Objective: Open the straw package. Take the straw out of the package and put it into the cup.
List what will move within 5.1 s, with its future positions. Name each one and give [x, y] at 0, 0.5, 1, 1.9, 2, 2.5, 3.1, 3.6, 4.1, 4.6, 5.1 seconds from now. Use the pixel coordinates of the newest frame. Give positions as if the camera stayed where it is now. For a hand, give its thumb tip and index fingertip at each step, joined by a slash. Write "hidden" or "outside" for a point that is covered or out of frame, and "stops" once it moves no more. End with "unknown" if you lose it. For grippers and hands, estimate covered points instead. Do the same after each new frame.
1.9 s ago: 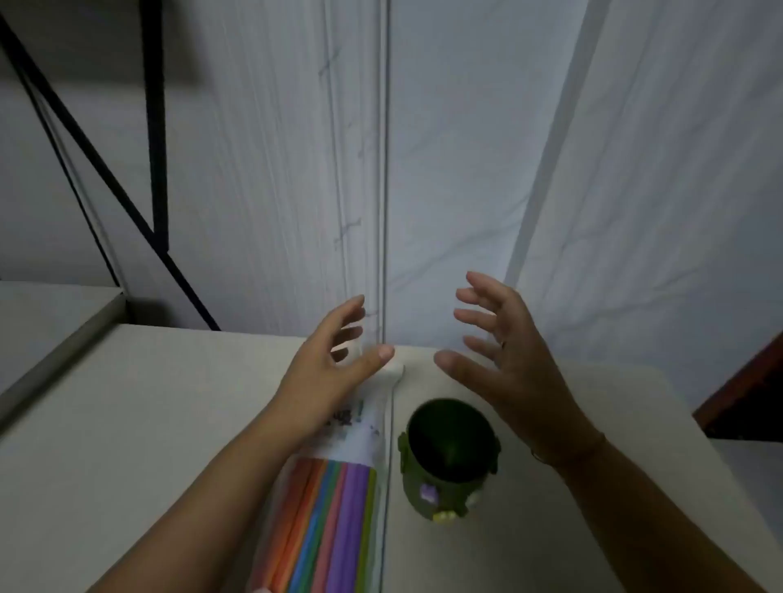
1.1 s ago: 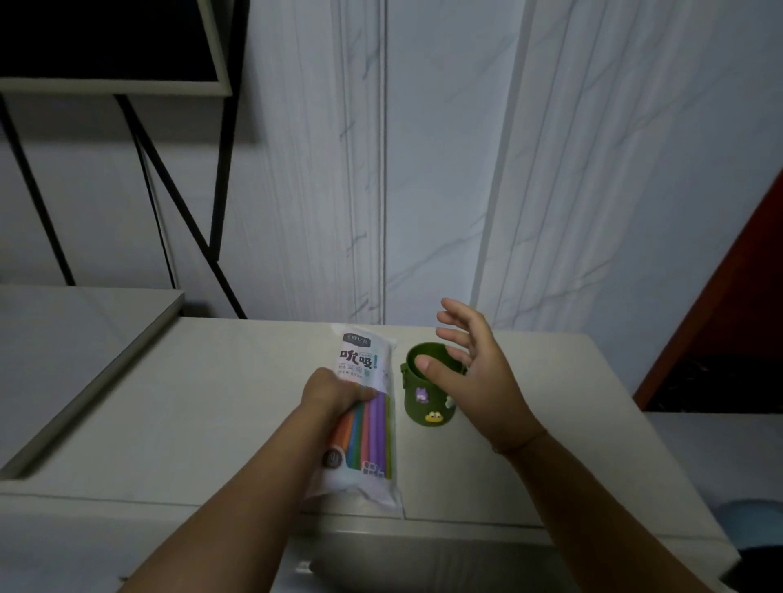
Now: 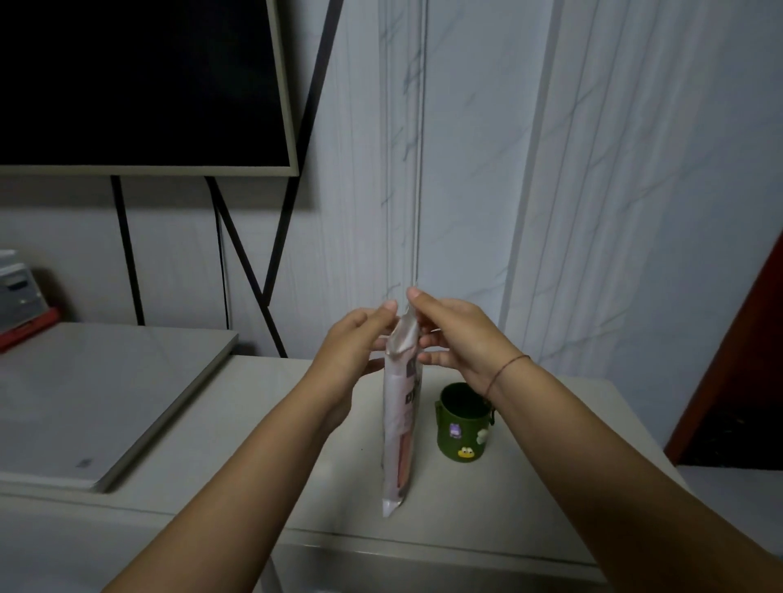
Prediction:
plastic package of colorful straws: [400, 403] [399, 412] [403, 416] [410, 409] [414, 410] [414, 411] [403, 408] [410, 420] [400, 371] [373, 377] [382, 368]
left hand: [393, 300]/[404, 322] [412, 309]/[405, 322] [408, 325]/[412, 340] [413, 315]/[410, 329] [408, 312]/[405, 325] [430, 336]/[400, 308] [411, 352]/[415, 358] [411, 337]/[409, 344] [424, 387]/[455, 426] [380, 371]/[385, 365] [413, 374]/[410, 355]
right hand: [406, 288]/[406, 312] [404, 309]/[401, 319] [414, 327]/[420, 332] [453, 332]/[445, 341] [464, 338]/[451, 349] [461, 333]/[447, 336] [437, 322]/[449, 292] [434, 342]/[436, 328] [455, 342]/[460, 336] [466, 378]/[461, 375] [473, 373]/[441, 367]

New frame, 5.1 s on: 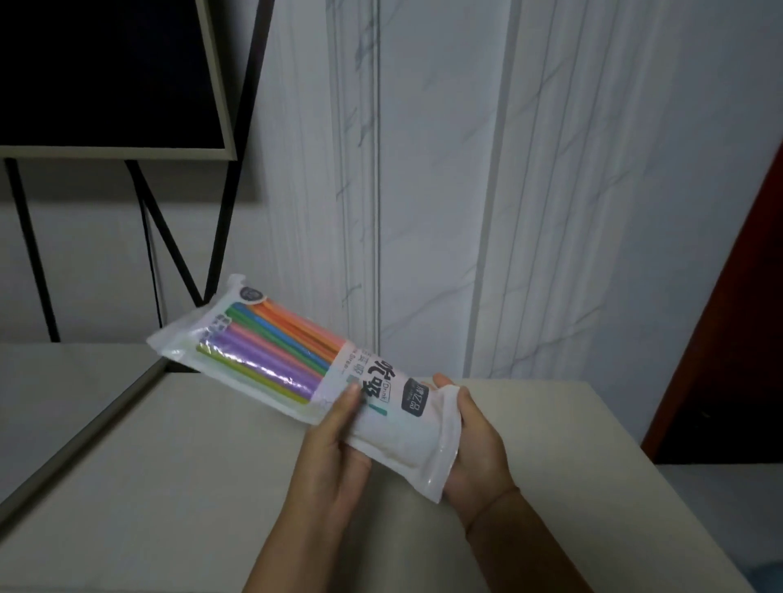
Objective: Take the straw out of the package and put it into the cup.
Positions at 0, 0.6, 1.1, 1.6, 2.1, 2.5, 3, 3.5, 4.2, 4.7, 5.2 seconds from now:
plastic package of colorful straws: [324, 381] [308, 372] [286, 375] [283, 352] [250, 375] [262, 416] [257, 423] [251, 432] [255, 430] [243, 435] [246, 437]
bunch of pink, green and blue straws: hidden hidden hidden hidden hidden [402, 415] [411, 407] [402, 411] [408, 412] [424, 398] [441, 397]
left hand: [366, 387]/[365, 363] [409, 404]/[377, 365] [415, 419]/[382, 378] [375, 381]/[360, 336] [337, 378]/[319, 353] [333, 395]/[321, 381] [323, 392]/[307, 386] [320, 399]/[303, 395] [326, 397]/[308, 389] [312, 397]/[295, 398] [315, 399]/[298, 401]
right hand: [440, 382]/[401, 376] [443, 389]/[399, 383] [434, 402]/[403, 396] [418, 383]/[388, 378] [418, 398]/[403, 398] [408, 410]/[403, 400] [427, 402]/[420, 397] [446, 394]/[439, 394] [400, 416]/[403, 396] [450, 383]/[440, 375] [447, 382]/[437, 383]

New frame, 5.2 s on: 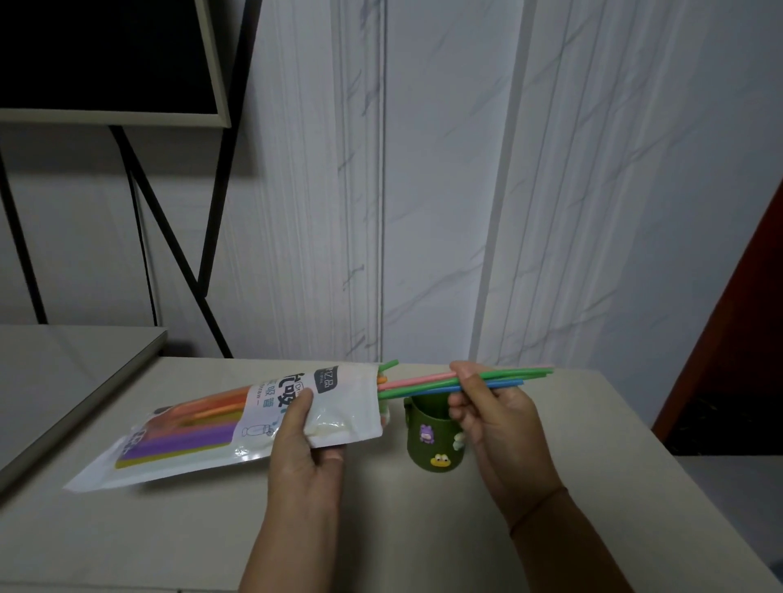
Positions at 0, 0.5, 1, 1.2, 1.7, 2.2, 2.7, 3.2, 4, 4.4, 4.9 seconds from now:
plastic package of colorful straws: [240, 423] [251, 419] [256, 421] [239, 424] [251, 420] [257, 415] [262, 404] [257, 361] [264, 406] [262, 420] [267, 424]
bunch of pink, green and blue straws: [453, 383] [467, 381] [483, 373] [522, 364] [535, 353] [496, 362] [514, 361] stops
bunch of orange, yellow and green straws: hidden hidden hidden hidden hidden hidden hidden [443, 411] [431, 389] [446, 380] [445, 386]
left hand: [316, 384]/[296, 386] [324, 386]/[303, 384] [334, 390]/[315, 383] [318, 388]/[301, 381] [324, 385]/[307, 379] [331, 383]/[312, 382] [347, 383]/[327, 373] [367, 376]/[342, 352] [332, 378]/[316, 368] [334, 388]/[319, 382] [341, 392]/[327, 385]
right hand: [459, 366]/[448, 367] [444, 370]/[436, 376] [443, 365]/[438, 373] [504, 350]/[500, 354] [507, 356]/[505, 364] [473, 383]/[473, 379] [436, 391]/[436, 381] [440, 382]/[418, 391] [444, 373]/[441, 374] [444, 372]/[438, 365] [425, 376]/[423, 390]

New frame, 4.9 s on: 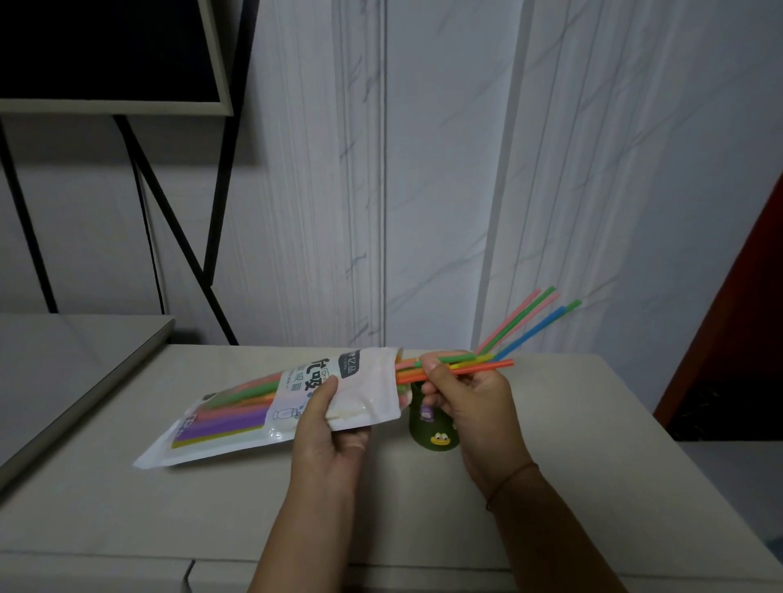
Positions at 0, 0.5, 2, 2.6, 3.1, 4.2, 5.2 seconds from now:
plastic package of colorful straws: [274, 403] [253, 408] [236, 415] [253, 409] [249, 384] [284, 361] [261, 412]
bunch of orange, yellow and green straws: [445, 364] [456, 359] [600, 340] [507, 343] [515, 330] stops
left hand: [346, 373]/[331, 367] [324, 374]/[306, 370] [306, 376]/[288, 379] [325, 375]/[307, 373] [334, 362]/[314, 353] [362, 361]/[351, 338] [319, 370]/[317, 367]
right hand: [427, 356]/[425, 370] [471, 342]/[465, 345] [600, 327]/[597, 337] [487, 351]/[485, 356] [467, 382]/[464, 409] [431, 366]/[425, 361] [472, 344]/[462, 348]

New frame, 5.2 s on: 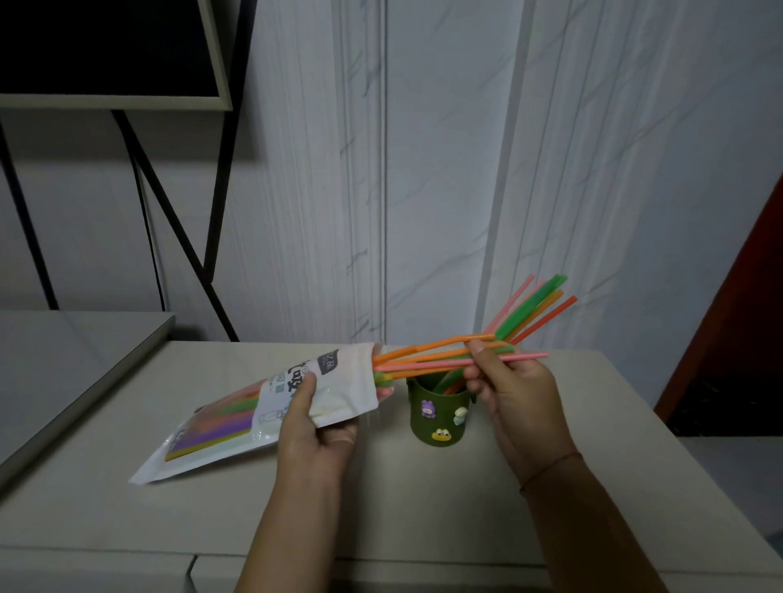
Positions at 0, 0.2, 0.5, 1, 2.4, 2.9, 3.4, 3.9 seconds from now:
plastic package of colorful straws: [262, 408] [265, 408] [278, 405] [270, 404] [243, 409] [246, 407] [261, 402] [249, 391]
bunch of orange, pink and green straws: [443, 357] [450, 354] [462, 350] [490, 349] [579, 334] [511, 334] [502, 339] [502, 341]
left hand: [320, 367]/[318, 364] [328, 370]/[321, 365] [340, 372]/[330, 370] [332, 370]/[325, 366] [308, 372]/[297, 372] [308, 371]/[297, 371] [325, 369]/[312, 368] [327, 364]/[304, 362]
right hand: [474, 341]/[464, 344] [455, 343]/[448, 346] [443, 343]/[433, 339] [441, 341]/[433, 344] [531, 330]/[526, 340] [473, 342]/[481, 338] [481, 344]/[481, 348] [479, 376]/[459, 406]

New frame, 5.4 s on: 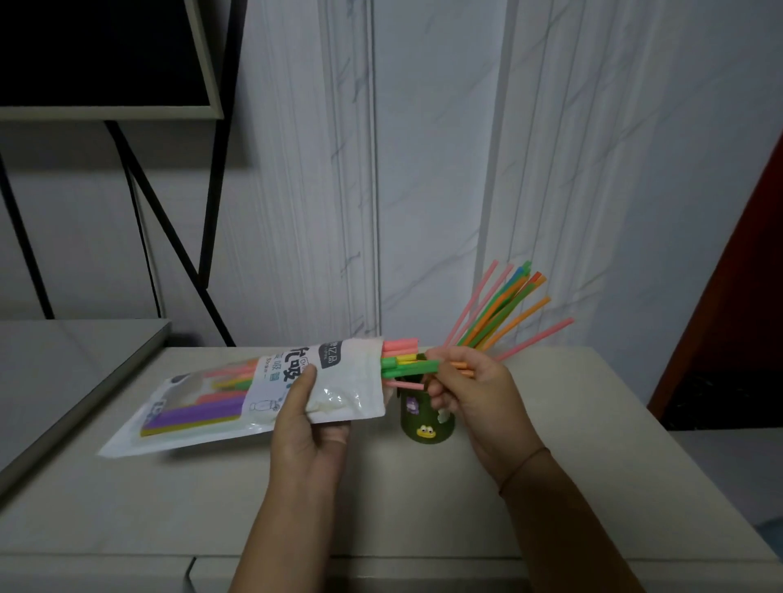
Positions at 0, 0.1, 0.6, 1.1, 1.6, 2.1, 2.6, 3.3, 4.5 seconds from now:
plastic package of colorful straws: [251, 394] [265, 394] [256, 398] [244, 399] [246, 406] [272, 400] [253, 408] [246, 404] [268, 395]
bunch of orange and yellow straws: [434, 366] [433, 366] [443, 352] [464, 347] [486, 341] [484, 343] [489, 341] [508, 328] [467, 323]
left hand: [322, 363]/[309, 350] [331, 361]/[320, 350] [322, 368]/[308, 358] [311, 366]/[297, 358] [305, 367]/[297, 361] [325, 366]/[318, 359] [317, 372]/[307, 364] [313, 371]/[300, 365] [337, 369]/[317, 361]
right hand: [431, 360]/[426, 357] [418, 365]/[413, 358] [443, 340]/[432, 336] [460, 333]/[448, 339] [459, 330]/[448, 336] [435, 340]/[421, 344] [446, 334]/[429, 340] [474, 332]/[467, 352] [474, 356]/[473, 347]

